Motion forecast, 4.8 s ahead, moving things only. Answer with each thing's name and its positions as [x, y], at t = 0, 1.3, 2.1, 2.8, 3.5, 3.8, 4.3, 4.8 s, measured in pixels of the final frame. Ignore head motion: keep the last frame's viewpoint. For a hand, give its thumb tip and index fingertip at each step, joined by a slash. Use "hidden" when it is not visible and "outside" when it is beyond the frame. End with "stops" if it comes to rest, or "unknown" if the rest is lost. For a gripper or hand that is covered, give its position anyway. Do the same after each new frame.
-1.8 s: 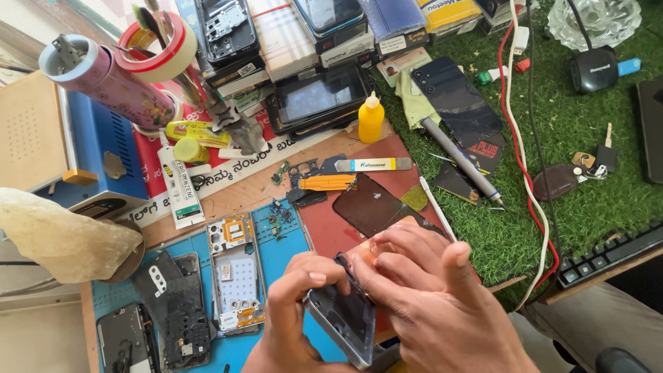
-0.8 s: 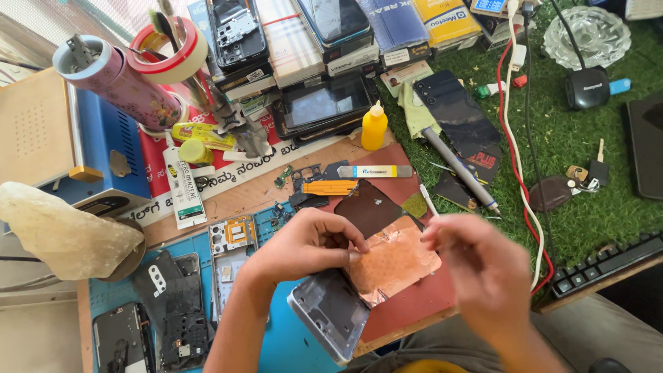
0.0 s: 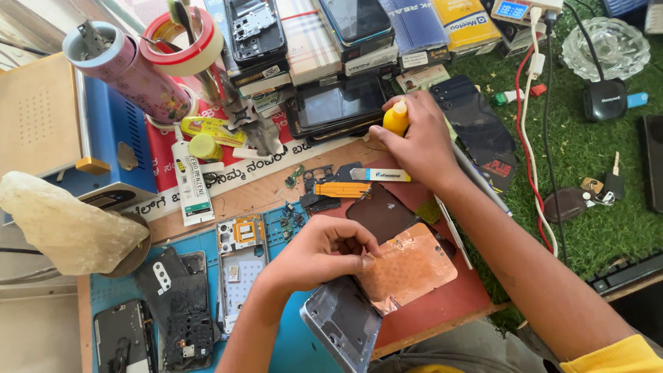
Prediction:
grey smartphone body without screen: [343, 322] [355, 319] [355, 318] [356, 316] [351, 316] [351, 317] [350, 322] [351, 326]
yellow squeeze bottle: [396, 120] [447, 341] [444, 339] [491, 342] [395, 127] stops
left hand: [367, 265]/[375, 255] [369, 261]/[379, 251] [372, 257]/[377, 251] [370, 257]/[376, 250] [363, 262]/[366, 245] [365, 262]/[365, 245] [372, 265]/[369, 248] [374, 270]/[370, 250]
right hand: [374, 134]/[390, 111] [460, 362]/[459, 322] [465, 357]/[456, 321] [500, 315]/[479, 328] [388, 142]/[394, 113] [397, 138]/[411, 102] [490, 251]/[479, 225] [462, 263]/[459, 243]

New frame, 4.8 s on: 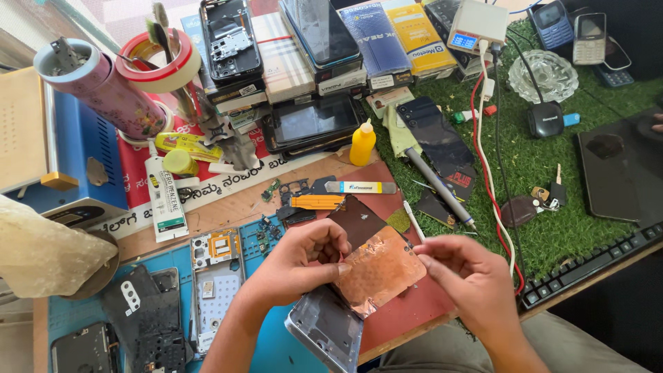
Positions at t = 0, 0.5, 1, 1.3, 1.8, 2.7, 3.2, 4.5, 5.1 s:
grey smartphone body without screen: [326, 326] [326, 327] [325, 326] [323, 328] [316, 332] [323, 324] [346, 313] [355, 327] [343, 332]
copper-backed phone display panel: [379, 269] [378, 269] [378, 271] [382, 271] [381, 275] [387, 274] [410, 259] [382, 293] [376, 300]
left hand: [347, 271]/[343, 253] [345, 270]/[343, 254] [345, 270]/[341, 254] [345, 272]/[341, 253] [343, 275]/[338, 254] [338, 287]/[323, 231] [406, 357]/[299, 264] [385, 322]/[341, 267] [387, 327]/[324, 285]
right hand: [428, 262]/[425, 244] [429, 256]/[426, 255] [418, 273]/[422, 242] [371, 299]/[403, 241] [355, 304]/[384, 251] [368, 288]/[385, 245] [392, 280]/[397, 247] [357, 305]/[361, 276] [356, 309]/[360, 283]

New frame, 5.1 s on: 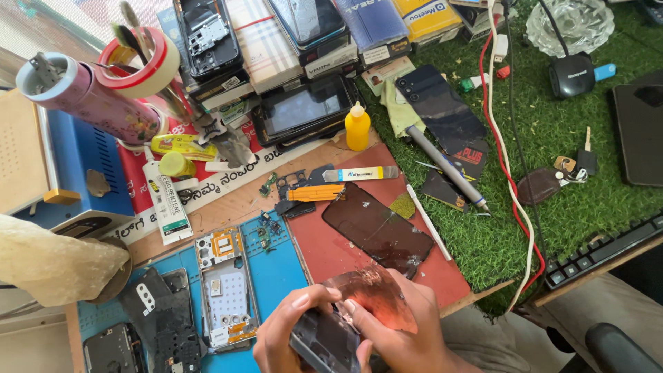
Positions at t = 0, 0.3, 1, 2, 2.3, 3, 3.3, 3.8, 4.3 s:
grey smartphone body without screen: [327, 342] [339, 351] [364, 331] [357, 330] [360, 331] [357, 330] [345, 337] [343, 326] [338, 339]
copper-backed phone display panel: [373, 297] [379, 309] [393, 298] [383, 289] [393, 288] [402, 282] [431, 259] [433, 244] [377, 225]
left hand: [376, 333]/[304, 295] [386, 347]/[323, 319] [389, 350]/[374, 345] [398, 337]/[372, 357] [400, 337]/[372, 355] [399, 343]/[370, 363] [384, 355]/outside [382, 350]/[348, 344] [318, 354]/[338, 326]
right hand: [352, 307]/[355, 280] [357, 322]/[363, 292] [369, 312]/[366, 297] [364, 298]/[358, 283] [370, 294]/[359, 275] [379, 286]/[371, 270] [417, 277]/[400, 259] [432, 248]/[417, 242] [398, 216]/[408, 198]

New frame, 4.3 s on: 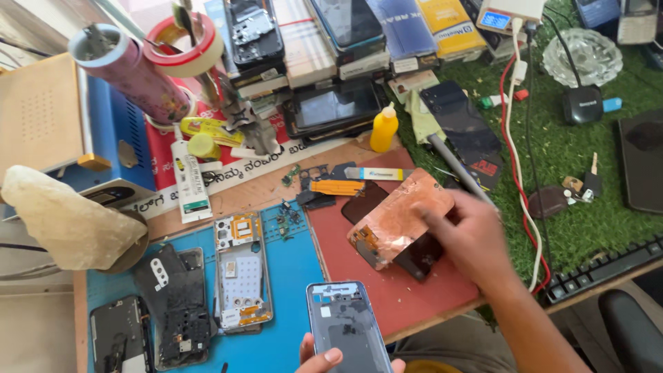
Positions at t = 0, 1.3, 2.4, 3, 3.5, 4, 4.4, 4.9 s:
grey smartphone body without screen: [346, 331] [350, 323] [304, 303] [339, 315] [422, 262] [423, 262] [397, 271] [359, 280]
left hand: [325, 343]/[347, 317] [351, 341]/[264, 276] [242, 340]/[312, 242] [298, 359]/[340, 246] [310, 289]/[345, 246] [392, 285]/[351, 255] [402, 337]/[338, 253] [344, 306]/[331, 285]
right hand: [422, 210]/[430, 196] [419, 362]/[394, 260] [436, 275]/[443, 248] [392, 338]/[399, 281] [456, 336]/[437, 254] [456, 331]/[459, 245] [426, 336]/[445, 251] [370, 340]/[414, 271]

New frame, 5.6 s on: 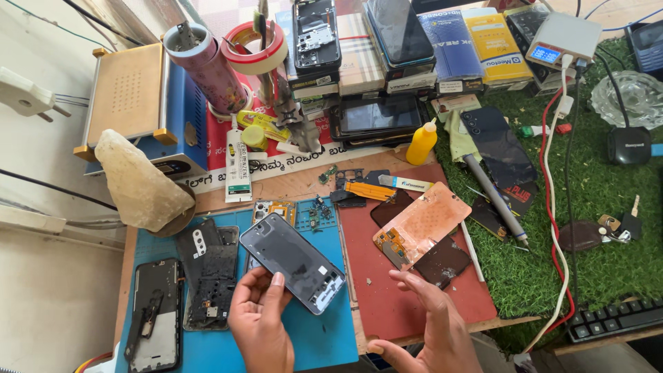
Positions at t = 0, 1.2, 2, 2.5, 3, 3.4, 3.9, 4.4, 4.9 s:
left hand: [277, 276]/[271, 267] [311, 323]/[400, 266] [290, 304]/[393, 256] [263, 304]/[359, 241] [266, 285]/[356, 229] [267, 284]/[357, 227] [293, 293]/[394, 241] [295, 287]/[400, 244] [290, 286]/[390, 238]
right hand: [372, 342]/[408, 274] [429, 332]/[424, 270] [404, 331]/[406, 270] [434, 354]/[437, 271] [416, 343]/[400, 307] [417, 353]/[424, 280] [397, 348]/[387, 285] [387, 326]/[365, 294] [389, 330]/[371, 293]

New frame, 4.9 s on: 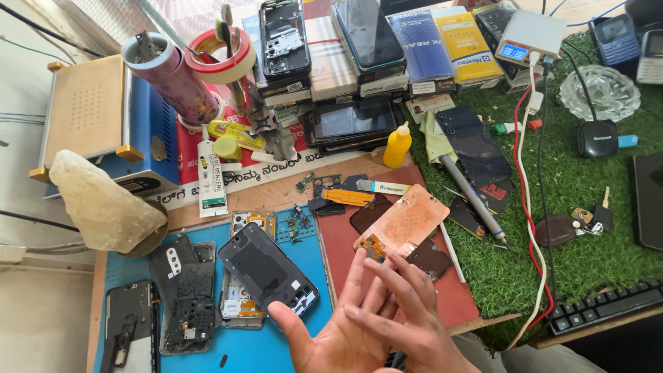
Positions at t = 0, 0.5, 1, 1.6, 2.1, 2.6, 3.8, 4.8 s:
copper-backed phone display panel: [402, 228] [402, 228] [402, 228] [402, 228] [396, 236] [395, 236] [394, 288] [395, 272]
left hand: [267, 306]/[369, 248] [347, 311]/[401, 263] [341, 312]/[369, 273] [274, 354]/[244, 318] [303, 370]/[274, 323] [330, 372]/[279, 320] [337, 307]/[354, 293] [363, 299]/[350, 281]
right hand: [371, 344]/[352, 305] [346, 335]/[340, 314] [464, 347]/[410, 301] [431, 235]/[429, 203] [432, 240]/[390, 208] [424, 242]/[385, 201] [422, 267]/[405, 268] [427, 265]/[418, 250]

